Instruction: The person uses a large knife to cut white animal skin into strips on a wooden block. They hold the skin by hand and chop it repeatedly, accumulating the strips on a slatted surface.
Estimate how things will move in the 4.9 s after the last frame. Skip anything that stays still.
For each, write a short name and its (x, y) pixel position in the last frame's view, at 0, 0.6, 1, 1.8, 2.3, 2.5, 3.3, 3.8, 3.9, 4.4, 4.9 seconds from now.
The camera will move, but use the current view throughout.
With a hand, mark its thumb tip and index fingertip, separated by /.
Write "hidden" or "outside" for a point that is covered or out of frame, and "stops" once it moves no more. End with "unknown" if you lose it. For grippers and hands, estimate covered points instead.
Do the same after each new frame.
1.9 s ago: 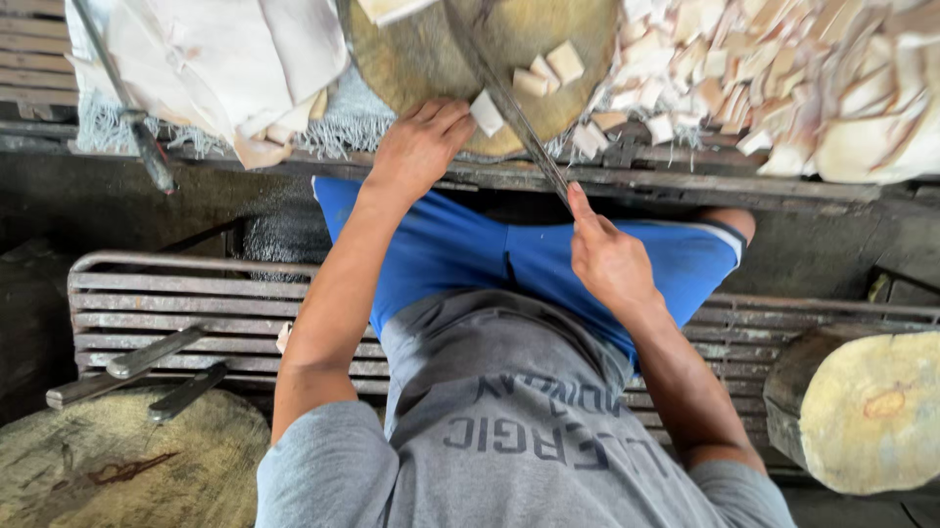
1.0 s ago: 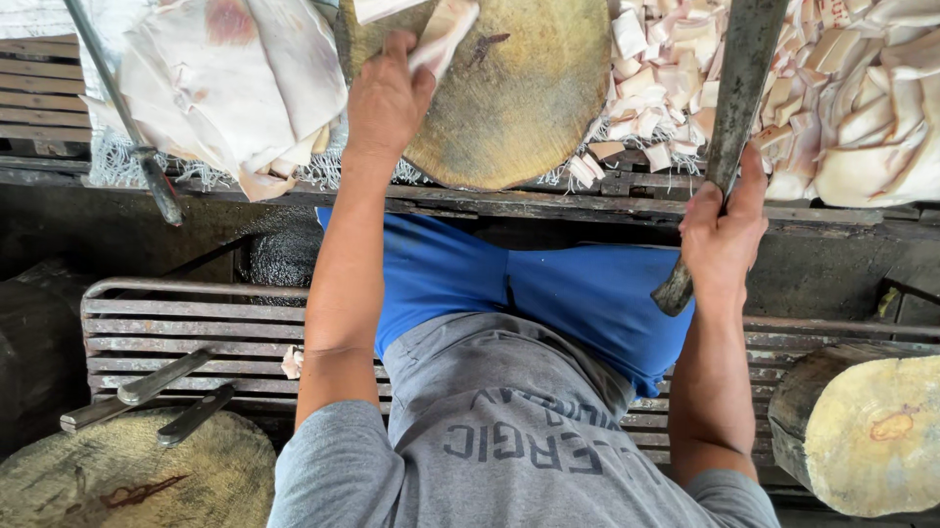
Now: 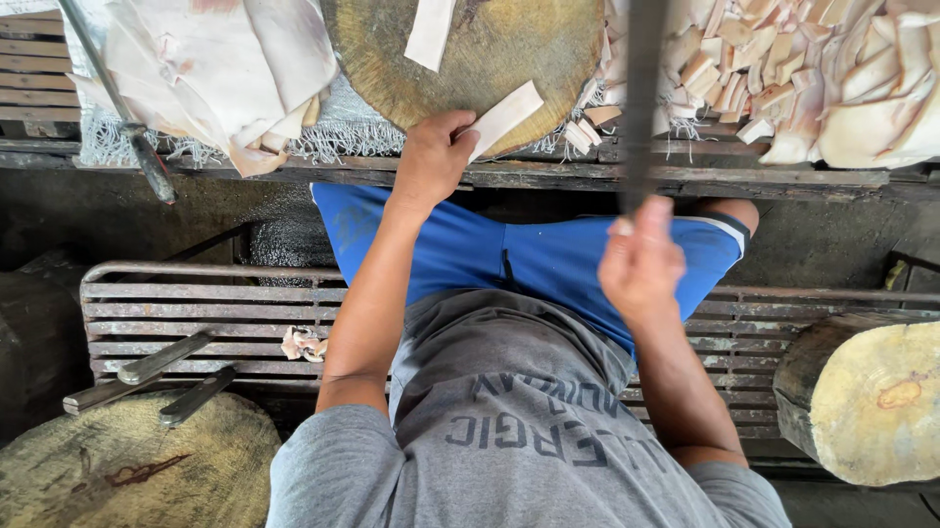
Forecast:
large machete knife: (642, 103) (520, 113) (671, 124) (534, 111) (573, 112) (653, 103) (542, 117) (519, 111) (544, 110) (517, 109) (498, 125)
white skin strip: (499, 120) (500, 117) (490, 110) (490, 99) hidden hidden hidden hidden hidden hidden hidden
white skin strip: (430, 32) (430, 32) (430, 32) (429, 29) (452, 29) (478, 53) (491, 123) (490, 114) (479, 115) (481, 120) (476, 123)
left hand: (474, 131)/(470, 115) (476, 124)/(474, 109) (474, 118)/(471, 108) (436, 81)/(413, 50) (446, 58)/(431, 46) (465, 80)/(461, 68) (467, 133)/(465, 114) (467, 127)/(462, 111) (465, 128)/(459, 113) (466, 118)/(460, 105) (454, 122)/(439, 117)
right hand: (619, 223)/(649, 182) (586, 231)/(591, 185) (635, 232)/(673, 198) (584, 240)/(588, 192) (617, 224)/(625, 179) (657, 194)/(677, 147) (589, 233)/(597, 183) (576, 225)/(576, 179) (594, 229)/(601, 183) (580, 244)/(578, 195) (568, 241)/(566, 192)

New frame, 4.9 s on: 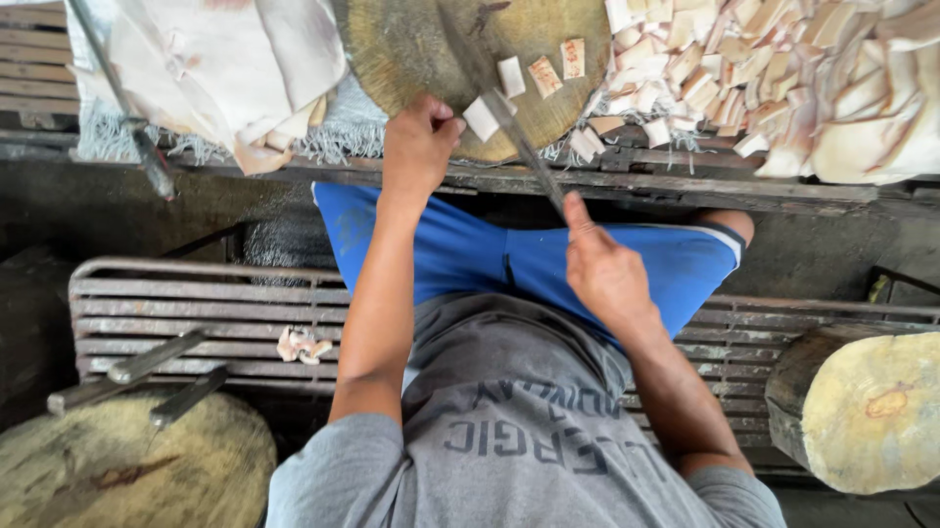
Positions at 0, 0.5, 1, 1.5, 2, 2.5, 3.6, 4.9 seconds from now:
large machete knife: (507, 120) (565, 111) (699, 94) (622, 110) (674, 122) (561, 101) (556, 92) (644, 106)
white skin strip: hidden outside outside (476, 82) (513, 113) (492, 115) (486, 93) hidden
left hand: (461, 115)/(446, 110) (387, 3)/outside outside (490, 96)/(483, 89) (498, 113)/(498, 110) (476, 125)/(471, 122) (477, 117)/(462, 99) (438, 31)/(425, 3)
right hand: (573, 238)/(573, 189) (610, 210)/(631, 165) (678, 188)/(714, 145) (621, 222)/(648, 174) (662, 222)/(698, 172) (605, 227)/(617, 179) (606, 233)/(613, 188) (645, 184)/(667, 137)

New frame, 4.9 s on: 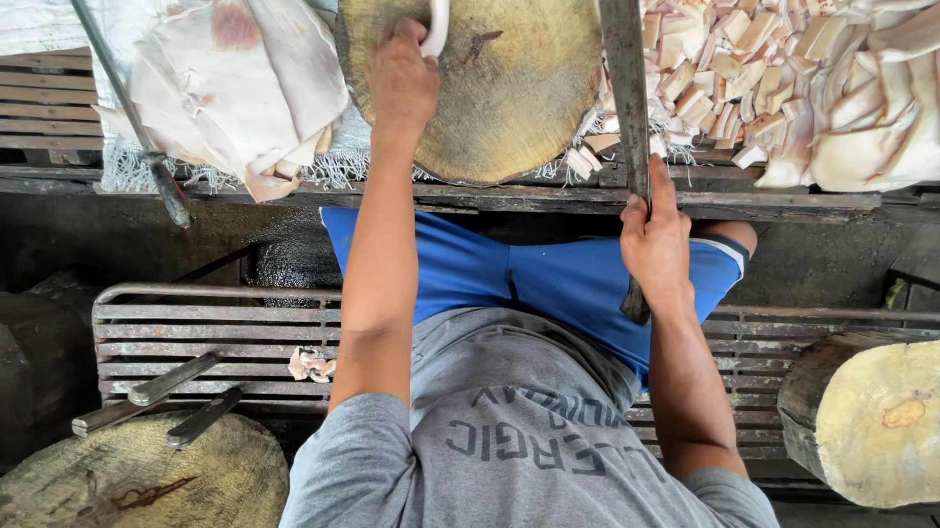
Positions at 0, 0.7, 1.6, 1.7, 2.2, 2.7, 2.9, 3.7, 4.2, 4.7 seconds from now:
large machete knife: (633, 125) (703, 132) (575, 128) (642, 133) (606, 136) (553, 133) (514, 156) (509, 136) (518, 181) (696, 62)
white skin strip: (436, 26) (513, 138) (497, 145) (498, 137) (490, 151) (483, 152) (493, 147) (493, 147) (493, 147) hidden
left hand: (431, 60)/(418, 34) (492, 176)/(483, 129) (492, 166)/(473, 114) (493, 163)/(471, 108) (497, 167)/(465, 113) (483, 167)/(466, 154) (470, 174)/(445, 168) (464, 160)/(472, 129) (455, 149)/(458, 136) (521, 163)/(497, 124)
right hand: (637, 201)/(657, 155) (653, 247)/(695, 217) (618, 248)/(631, 199) (643, 252)/(673, 210) (624, 258)/(645, 220) (597, 259)/(609, 213) (592, 281)/(597, 239) (595, 253)/(597, 211) (598, 259)/(598, 220) (692, 115)/(716, 62)

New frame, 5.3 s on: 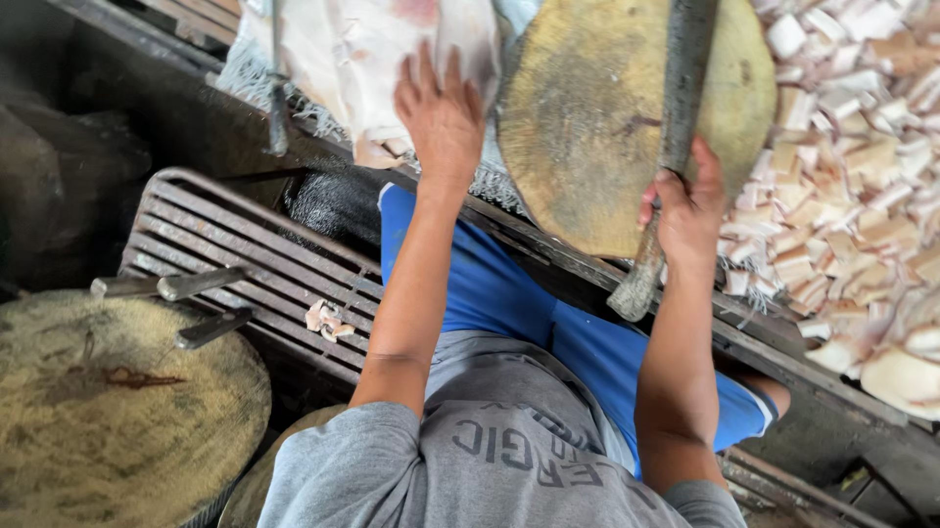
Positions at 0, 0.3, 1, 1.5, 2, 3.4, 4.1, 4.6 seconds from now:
large machete knife: (680, 117) (676, 107) (685, 107) (713, 135) (750, 245) (719, 242) (700, 244) (643, 218)
skin sheet with red blotch: (419, 51) (425, 48) (417, 27) (537, 65) (666, 170) (799, 243) stops
small pinkish skin scrap: hidden hidden hidden hidden hidden (657, 141) (637, 204) (620, 215)
left hand: (469, 82)/(442, 47) (425, 83)/(349, 34) (408, 19)/(373, 18) (516, 46)/(517, 12) (601, 158)/(613, 133) (640, 150)/(639, 153) (606, 221)/(619, 201) (601, 213)/(603, 200)
right hand: (662, 172)/(691, 131) (659, 167)/(685, 123) (661, 163)/(694, 114) (679, 203)/(721, 157) (704, 317)/(748, 282) (694, 333)/(739, 299) (673, 348)/(709, 315) (648, 341)/(671, 302)

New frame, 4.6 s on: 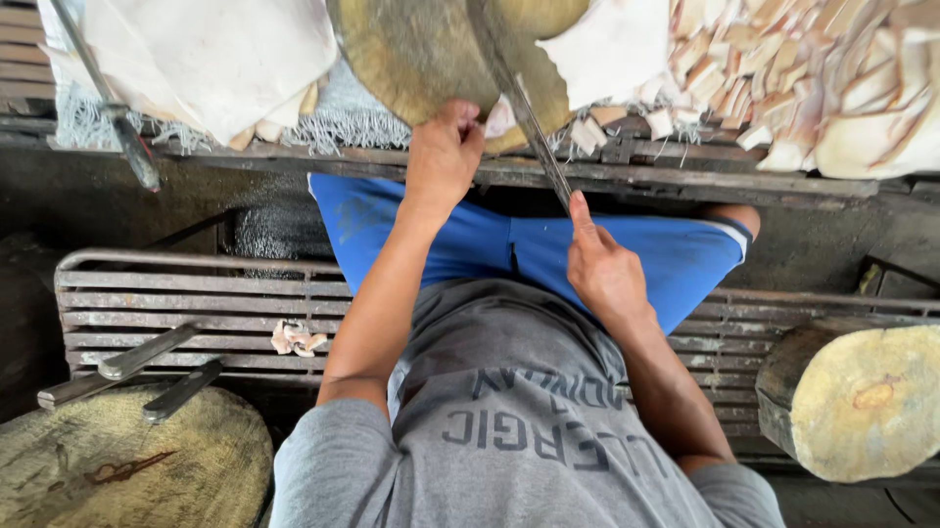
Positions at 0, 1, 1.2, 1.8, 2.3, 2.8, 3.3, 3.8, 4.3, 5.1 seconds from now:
large machete knife: (521, 110) (581, 116) (579, 121) (643, 121) (584, 123) (565, 119) (595, 127) (566, 117) (621, 123) (625, 113)
small pinkish skin scrap: (499, 117) (542, 81) (539, 82) (569, 75) (527, 84) (515, 94) (515, 96) (518, 92) (524, 84) (523, 76)
left hand: (481, 123)/(477, 109) (518, 114)/(501, 65) (540, 104)/(528, 78) (558, 107)/(569, 52) (496, 103)/(498, 79) (500, 117)/(483, 106) (498, 128)/(486, 122) (504, 129)/(492, 112) (517, 113)/(502, 111) (529, 107)/(497, 55)
right hand: (580, 231)/(581, 182) (605, 218)/(619, 161) (603, 221)/(614, 168) (639, 222)/(665, 170) (601, 226)/(620, 178) (598, 229)/(610, 185) (615, 251)/(635, 222) (603, 236)/(612, 184) (636, 241)/(664, 198) (628, 223)/(650, 171)

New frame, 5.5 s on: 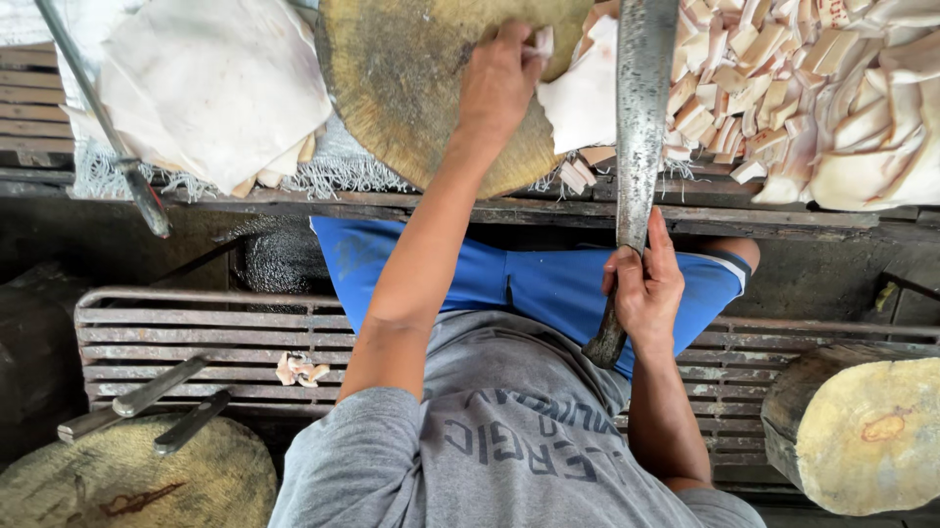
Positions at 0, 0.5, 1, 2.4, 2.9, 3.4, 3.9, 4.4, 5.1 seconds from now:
large machete knife: (639, 147) (667, 141) (650, 141) (530, 134) (616, 124) (540, 122) (574, 124) (520, 133) (475, 139)
skin sheet with red blotch: (586, 95) (605, 59) (584, 136) (392, 185) (441, 155) (417, 150) (396, 171) (389, 176) (372, 189)
small pinkish skin scrap: (540, 43) (546, 7) (546, 7) (546, 7) hidden hidden hidden hidden hidden
left hand: (535, 52)/(524, 42) (570, 92)/(539, 62) (570, 110)/(535, 78) (405, 151)/(397, 128) (425, 159)/(425, 131) (381, 143)/(366, 124) (391, 190)/(378, 169) (390, 199)/(378, 180) (394, 200)/(378, 185)
right hand: (627, 253)/(654, 205) (639, 246)/(677, 198) (633, 240)/(664, 191) (589, 241)/(590, 192) (634, 199)/(645, 148) (579, 231)/(584, 186) (607, 241)/(626, 195) (581, 256)/(580, 209) (533, 241)/(526, 192)

